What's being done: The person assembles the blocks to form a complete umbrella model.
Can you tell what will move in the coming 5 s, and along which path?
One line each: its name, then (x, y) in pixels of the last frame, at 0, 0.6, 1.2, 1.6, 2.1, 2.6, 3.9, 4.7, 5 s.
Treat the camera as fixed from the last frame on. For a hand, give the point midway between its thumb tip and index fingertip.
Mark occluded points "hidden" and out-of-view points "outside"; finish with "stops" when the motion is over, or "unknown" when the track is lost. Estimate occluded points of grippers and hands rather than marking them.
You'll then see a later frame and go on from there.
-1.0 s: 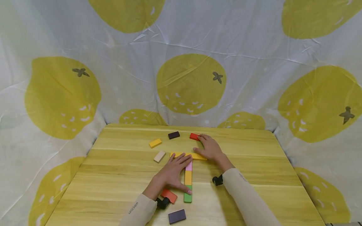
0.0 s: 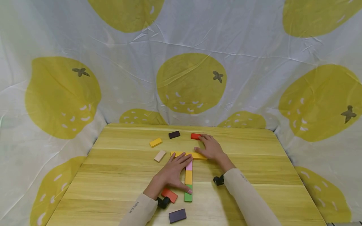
right hand: (193, 142) (198, 143) (201, 147) stops

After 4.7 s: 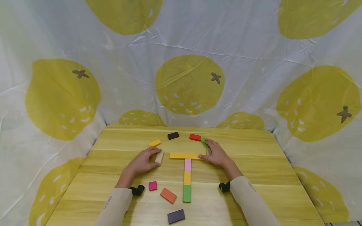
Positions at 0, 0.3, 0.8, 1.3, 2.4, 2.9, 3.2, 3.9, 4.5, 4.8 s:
plain wooden block: (159, 158) (160, 154) (164, 152) stops
left hand: (157, 158) (158, 155) (162, 152) (161, 152) (161, 152) (161, 152) (161, 152) (160, 149) (148, 142) (149, 144)

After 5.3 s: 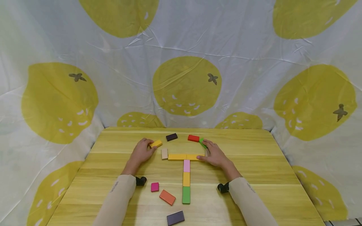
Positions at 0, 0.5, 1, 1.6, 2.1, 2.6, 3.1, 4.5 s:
short yellow block: (156, 144) (161, 143) (165, 142) (169, 142) stops
left hand: (151, 145) (156, 144) (160, 143) (164, 143) (166, 149) stops

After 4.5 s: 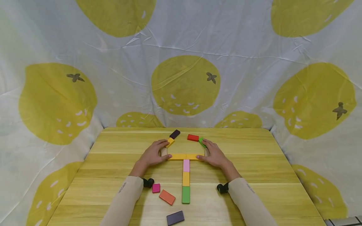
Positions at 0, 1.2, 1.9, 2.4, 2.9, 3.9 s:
left hand: (166, 150) (163, 147) (163, 146) (164, 146) (165, 146) (172, 138)

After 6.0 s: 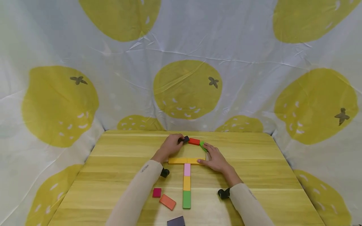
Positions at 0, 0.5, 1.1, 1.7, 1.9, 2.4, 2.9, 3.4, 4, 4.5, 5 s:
left hand: (180, 141) (180, 144) (179, 144) (174, 149) (175, 150) (177, 149) (177, 148) (177, 147) (176, 147) (168, 145) (168, 147)

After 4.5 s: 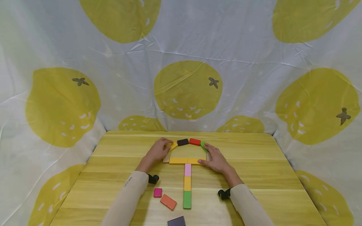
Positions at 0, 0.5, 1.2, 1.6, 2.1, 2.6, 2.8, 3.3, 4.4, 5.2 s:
left hand: (168, 145) (169, 147) (169, 147) (169, 148) (170, 148) (168, 149) (167, 150) (160, 155) (166, 176) (172, 188)

